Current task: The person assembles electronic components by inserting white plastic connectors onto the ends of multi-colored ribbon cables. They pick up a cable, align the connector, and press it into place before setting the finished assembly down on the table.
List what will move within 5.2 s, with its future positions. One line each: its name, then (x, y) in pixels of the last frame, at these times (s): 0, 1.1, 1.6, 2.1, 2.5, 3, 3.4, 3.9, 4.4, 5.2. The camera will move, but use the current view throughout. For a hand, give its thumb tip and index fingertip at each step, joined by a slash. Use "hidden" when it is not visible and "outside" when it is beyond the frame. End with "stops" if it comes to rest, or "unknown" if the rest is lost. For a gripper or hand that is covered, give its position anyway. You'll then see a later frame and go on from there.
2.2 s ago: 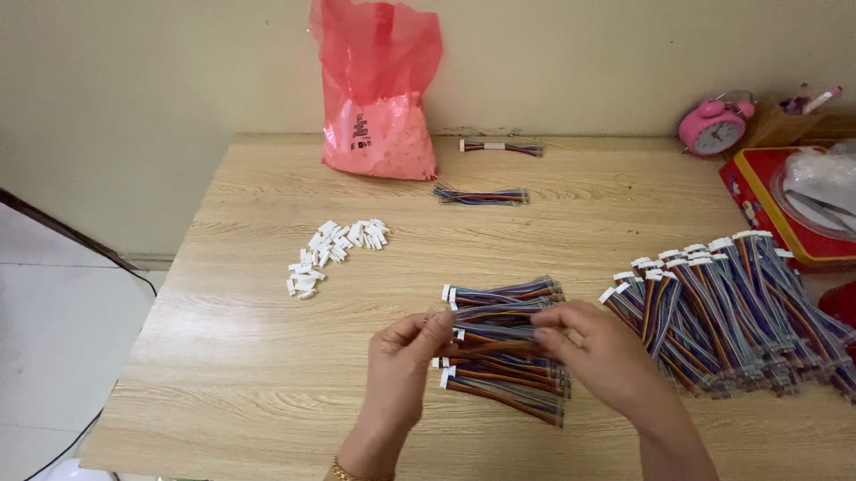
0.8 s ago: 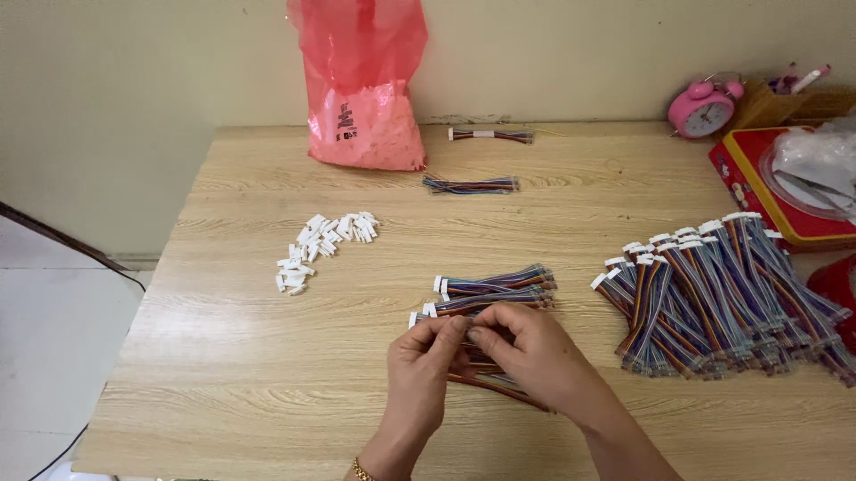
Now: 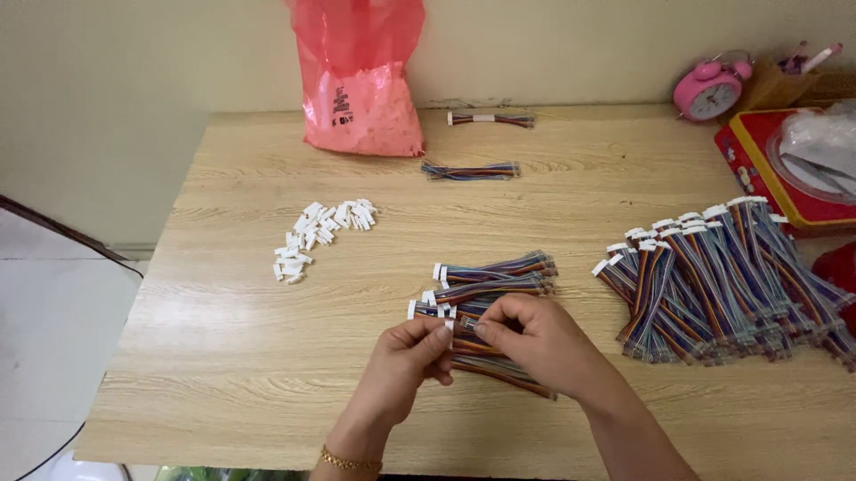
multi-colored ribbon cable with white connector: (479, 335) (483, 343) (490, 340) (491, 342) (495, 342) (498, 344) (494, 345) (494, 343) (490, 342) (499, 307)
left hand: (447, 333)/(456, 338) (444, 324)/(452, 333) (443, 325)/(451, 341) (447, 328)/(456, 336) (454, 335)/(466, 326) (460, 335)/(468, 334) (461, 338)/(468, 339) (461, 337)/(467, 336) (453, 335)/(462, 333) (443, 315)/(447, 309)
right hand: (478, 327)/(485, 336) (477, 334)/(487, 342) (475, 332)/(486, 335) (477, 336)/(486, 339) (478, 336)/(490, 342) (481, 338)/(493, 342) (483, 339)/(493, 337) (478, 338)/(490, 338) (471, 337)/(481, 334) (474, 274)/(474, 272)

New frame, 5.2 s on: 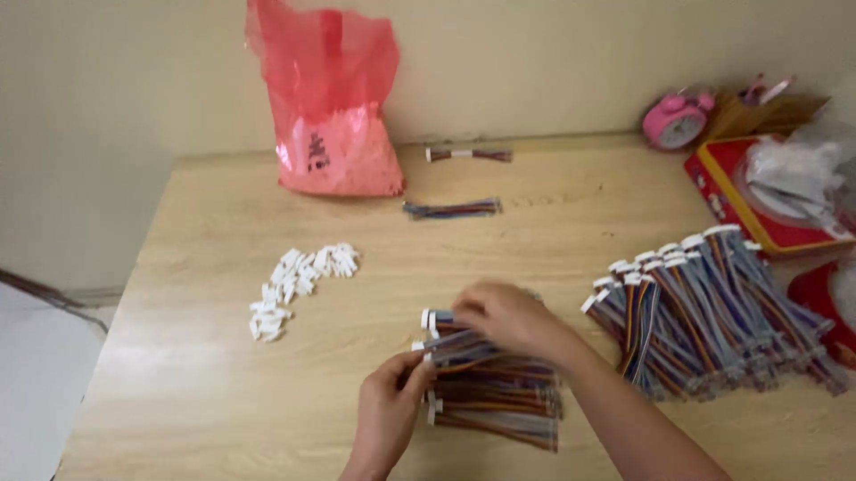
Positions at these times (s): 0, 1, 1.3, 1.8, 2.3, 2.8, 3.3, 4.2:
multi-colored ribbon cable with white connector: (488, 354) (476, 334) (476, 334) (476, 334) (476, 334) hidden hidden hidden
multi-colored ribbon cable wires: (453, 207) (441, 233) (437, 234) (445, 215) (430, 211) (401, 337) (420, 353) (463, 382)
small bundle of loose colored wires: (453, 212) (439, 239) (434, 240) (454, 251) stops
left hand: (430, 363)/(434, 356) (411, 360)/(409, 340) (417, 366)/(419, 352) (418, 371)/(419, 356) (438, 354)/(443, 336) (449, 331)/(468, 339) (441, 343)/(452, 371) (420, 338)/(428, 356)
right hand: (461, 318)/(460, 314) (490, 241)/(477, 228) (482, 239)/(478, 219) (491, 208)/(493, 214) (480, 236)/(477, 224) (475, 362)/(479, 333) (496, 354)/(489, 354) (492, 361)/(490, 338)

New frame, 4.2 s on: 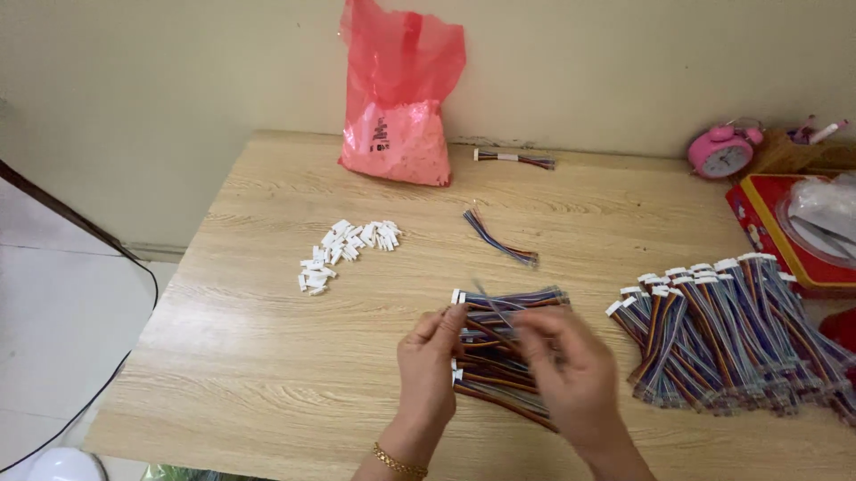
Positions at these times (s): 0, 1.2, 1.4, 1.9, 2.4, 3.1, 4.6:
multi-colored ribbon cable wires: (506, 334) (516, 338) (516, 336) (504, 333) (520, 329) (518, 337) (551, 356)
white plastic connector: hidden hidden hidden hidden (327, 269) (405, 293) (474, 341)
left hand: (458, 310)/(463, 327) (477, 336)/(486, 326) (471, 333)/(485, 330) (466, 327)/(477, 323) (337, 270)/(331, 262) (407, 300)/(404, 296) (465, 343)/(478, 323)
right hand: (525, 331)/(525, 313) (490, 343)/(484, 343) (489, 347)/(481, 351) (483, 343)/(474, 346) (497, 334)/(493, 337) (492, 337)/(488, 346) (497, 359)/(511, 364)

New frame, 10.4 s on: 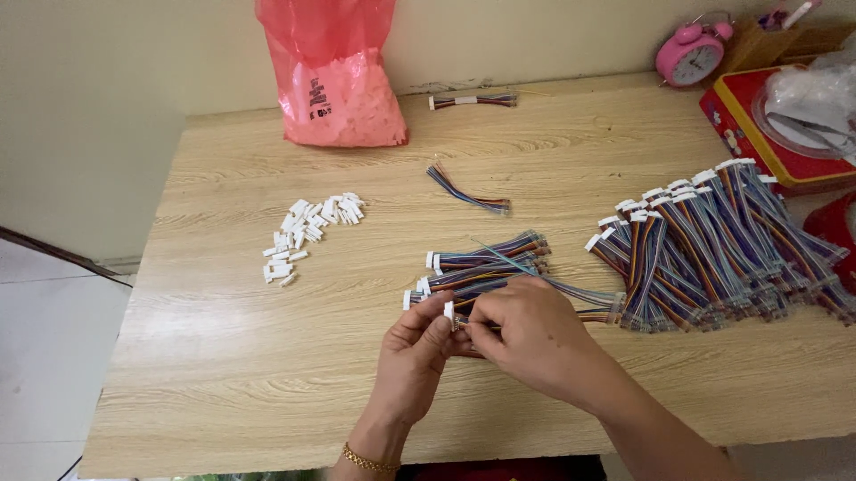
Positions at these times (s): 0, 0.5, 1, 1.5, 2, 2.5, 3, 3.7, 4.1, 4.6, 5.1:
multi-colored ribbon cable wires: (536, 309) (533, 310) (534, 310) (537, 309) (534, 309) (536, 308) (511, 309) (470, 303) (453, 295) (453, 300) (474, 299)
white plastic connector: (449, 314) (447, 314) (449, 314) (454, 313) (453, 315) (457, 316) (430, 307) (400, 304) hidden hidden hidden
left hand: (444, 321)/(451, 297) (443, 321)/(447, 297) (445, 321)/(450, 298) (451, 324)/(454, 300) (449, 323)/(453, 301) (452, 327)/(455, 305) (429, 315)/(434, 294) (388, 306)/(386, 284) (463, 308)/(456, 294) (473, 302)/(478, 307) (417, 284)/(430, 290)
right hand: (472, 330)/(486, 331) (472, 323)/(481, 324) (472, 325)/(481, 327) (471, 326)/(481, 324) (472, 326)/(475, 329) (469, 325)/(480, 333) (464, 320)/(464, 307) (508, 299)/(509, 309) (498, 296)/(495, 303) (501, 309)/(499, 314) (524, 298)/(518, 291)

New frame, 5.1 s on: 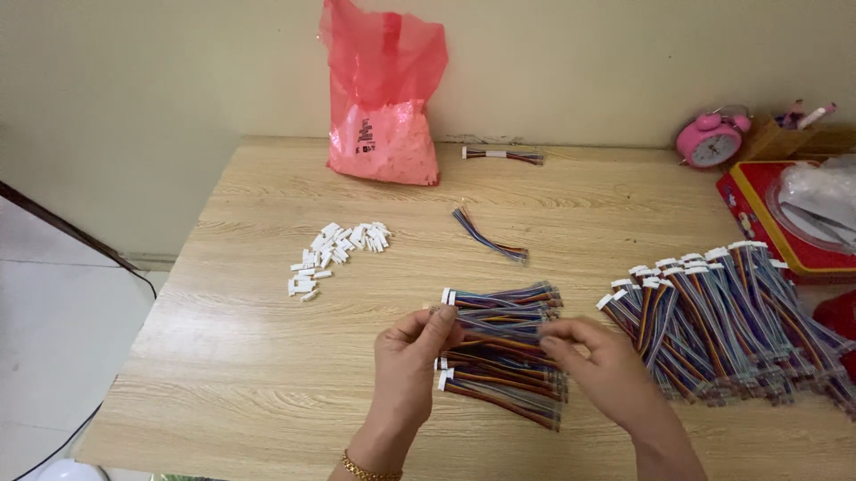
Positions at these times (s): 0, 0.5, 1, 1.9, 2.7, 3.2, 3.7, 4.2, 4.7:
multi-colored ribbon cable wires: (498, 334) (488, 355) (493, 363) (495, 367) stops
left hand: (446, 312)/(457, 320) (474, 334)/(483, 339) (475, 332)/(486, 338) (477, 334)/(488, 345) (462, 345)/(470, 351) (460, 348)/(469, 356) (461, 349)/(470, 356) (462, 349)/(471, 355) (470, 356)/(482, 355)
right hand: (546, 341)/(540, 332) (487, 341)/(485, 339) (493, 343)/(494, 348) (496, 347)/(499, 356) (495, 357)/(502, 365) (493, 361)/(505, 366) stops

